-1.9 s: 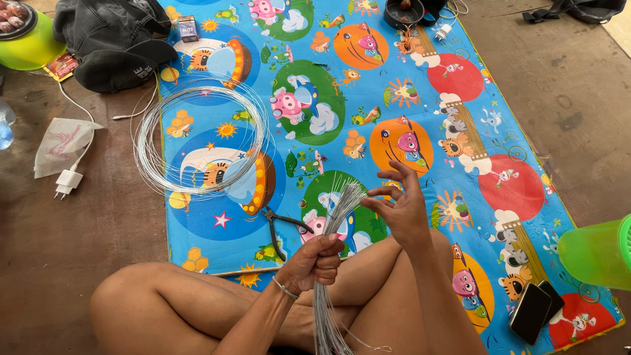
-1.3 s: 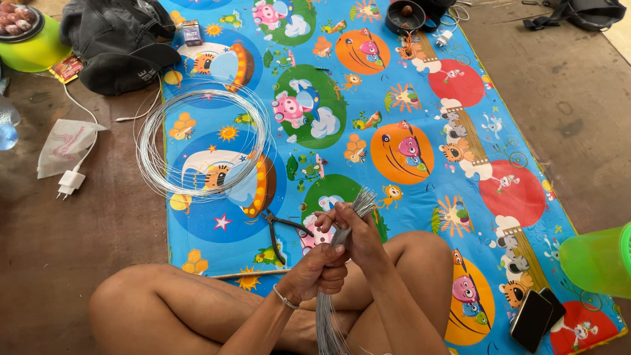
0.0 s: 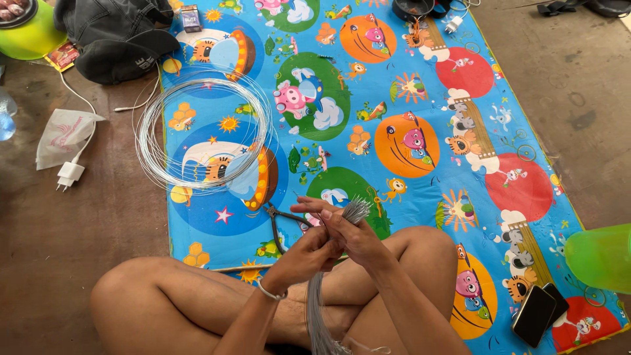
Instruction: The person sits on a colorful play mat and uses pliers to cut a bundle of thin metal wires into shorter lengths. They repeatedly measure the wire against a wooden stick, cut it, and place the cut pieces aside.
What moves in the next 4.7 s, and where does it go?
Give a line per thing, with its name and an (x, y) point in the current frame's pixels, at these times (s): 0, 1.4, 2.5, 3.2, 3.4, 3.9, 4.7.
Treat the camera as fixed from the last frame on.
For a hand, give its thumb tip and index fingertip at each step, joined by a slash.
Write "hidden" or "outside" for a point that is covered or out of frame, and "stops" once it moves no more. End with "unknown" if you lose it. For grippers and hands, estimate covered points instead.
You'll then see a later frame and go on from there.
bundle of cut silver wires: (317, 281) (313, 291) (297, 260) (297, 277) (297, 280) (300, 290) (300, 296)
small red rubber band: (327, 154) (327, 154) (326, 172) (317, 217) (317, 220) (310, 224) (308, 225)
left hand: (341, 238)/(341, 244) (345, 224)/(338, 242) (307, 201)/(310, 221) (312, 215)/(311, 219) (312, 217)/(310, 222) (311, 220)/(309, 223) (306, 220)/(307, 224)
right hand: (329, 208)/(302, 206) (319, 196)/(318, 207) (325, 171)/(327, 171) (320, 213)/(318, 218) (329, 209)/(324, 213) (316, 228)/(315, 226) (326, 216)/(328, 225)

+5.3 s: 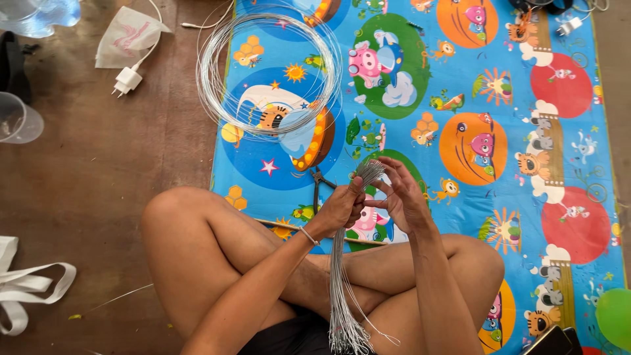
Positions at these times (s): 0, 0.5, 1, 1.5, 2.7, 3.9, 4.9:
left hand: (356, 176)/(351, 204) (368, 188)/(361, 214) (363, 185)/(365, 203) (366, 186)/(379, 182) (376, 189)/(379, 200) (357, 185)/(360, 196) (357, 170)/(360, 194)
right hand: (393, 181)/(380, 160) (360, 190)/(360, 178) (405, 208)/(419, 207) (443, 216)/(433, 221) (373, 162)/(368, 156) (395, 203)/(409, 214) (401, 192)/(380, 176)

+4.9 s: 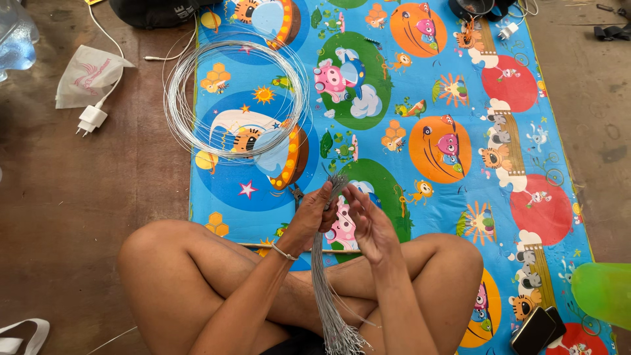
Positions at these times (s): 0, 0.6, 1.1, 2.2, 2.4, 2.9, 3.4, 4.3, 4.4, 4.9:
bundle of cut silver wires: (317, 264) (324, 267) (325, 265) (318, 256) (313, 254) (271, 249) (191, 259) outside outside (4, 311)
left hand: (326, 184)/(333, 206) (351, 191)/(357, 213) (347, 194)/(359, 212) (327, 195)/(330, 193) (311, 191)/(320, 191) (239, 157)/(254, 170) (110, 188)/(151, 200) outside outside outside
right hand: (371, 199)/(350, 186) (344, 181)/(336, 186) (330, 204)/(332, 189) (318, 278)/(316, 249) (309, 287)/(311, 285) (278, 282)/(287, 278) (223, 295)/(235, 264) (71, 295)/(62, 284) (158, 222)/(155, 222) (283, 234)/(280, 234)

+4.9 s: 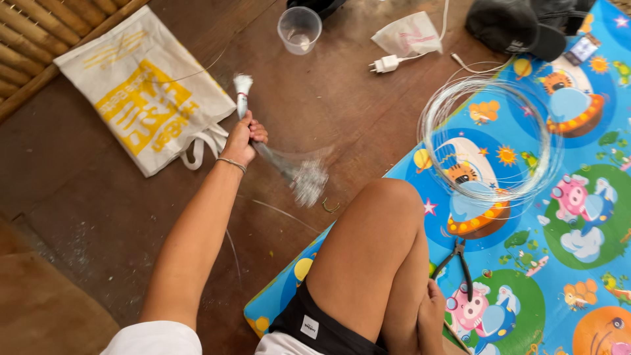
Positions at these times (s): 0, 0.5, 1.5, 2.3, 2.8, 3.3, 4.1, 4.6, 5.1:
bundle of cut silver wires: (261, 148) (277, 137) stops
single thin silver wire strand: hidden hidden (483, 281) (454, 276) (497, 284) (569, 335) (525, 311) (521, 300) (502, 288)
small red rubber band: (243, 94) (234, 105) stops
left hand: (250, 112)/(254, 125) (223, 178)/(176, 187) (499, 310)/(497, 308) (489, 311)/(481, 289) (560, 341)/(567, 319) (568, 332)/(572, 310) (530, 316)/(527, 312) (525, 315)/(523, 310) (524, 317)/(521, 313)
right hand: (422, 285)/(416, 280) (415, 285)/(408, 280) (508, 343)/(526, 340) (527, 332)/(535, 330) (551, 350)/(564, 352) (551, 344)/(559, 346) (537, 328)/(538, 326) (524, 319)/(521, 314) (522, 320)/(515, 317)

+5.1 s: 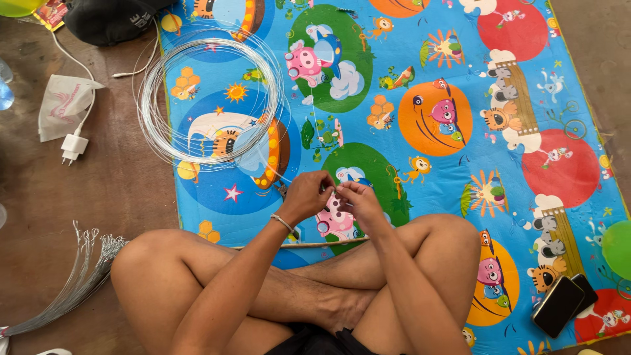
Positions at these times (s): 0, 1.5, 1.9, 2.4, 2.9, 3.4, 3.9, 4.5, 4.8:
single thin silver wire strand: (306, 187) (90, 134) (100, 153) (90, 142) (220, 160) (249, 198) (327, 214) (324, 221) (325, 222)
left hand: (333, 188)/(330, 187) (181, 135)/(180, 137) (184, 114)/(184, 118) (170, 105)/(172, 103) (294, 122)/(289, 118) (337, 144)/(332, 138) (355, 179)/(349, 174) (348, 205)/(349, 206) (344, 208)/(344, 210)
right hand: (340, 186)/(337, 189) (317, 167)/(320, 167) (287, 111)/(296, 108) (330, 144)/(324, 143) (309, 220)/(300, 221) (315, 225)/(307, 225) (341, 197)/(329, 188) (356, 188)/(351, 190) (366, 183)/(360, 186)

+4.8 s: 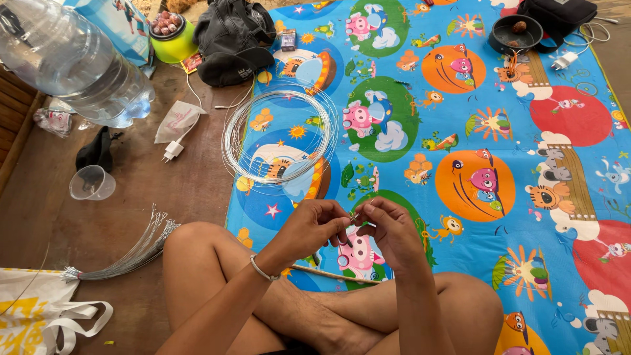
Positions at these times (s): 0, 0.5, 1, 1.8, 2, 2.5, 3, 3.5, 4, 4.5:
single thin silver wire strand: (330, 232) (326, 230) (325, 228) (315, 221) (299, 236) (317, 230) (322, 231) (327, 229) (319, 229) (312, 232)
left hand: (348, 222)/(349, 226) (341, 229)/(338, 225) (346, 232)/(340, 225) (351, 217)/(347, 217) (344, 212)/(343, 213) (334, 218)/(334, 215) (352, 223)/(351, 223) (354, 219)/(353, 222) (359, 212)/(361, 212) (353, 215)/(355, 213)
right hand: (372, 207)/(367, 209) (357, 213)/(352, 214) (355, 211)/(352, 211) (353, 212)/(351, 206) (346, 215)/(348, 203) (354, 223)/(342, 210) (360, 217)/(355, 213) (374, 229)/(366, 216) (368, 210)/(368, 207) (376, 213)/(365, 204)

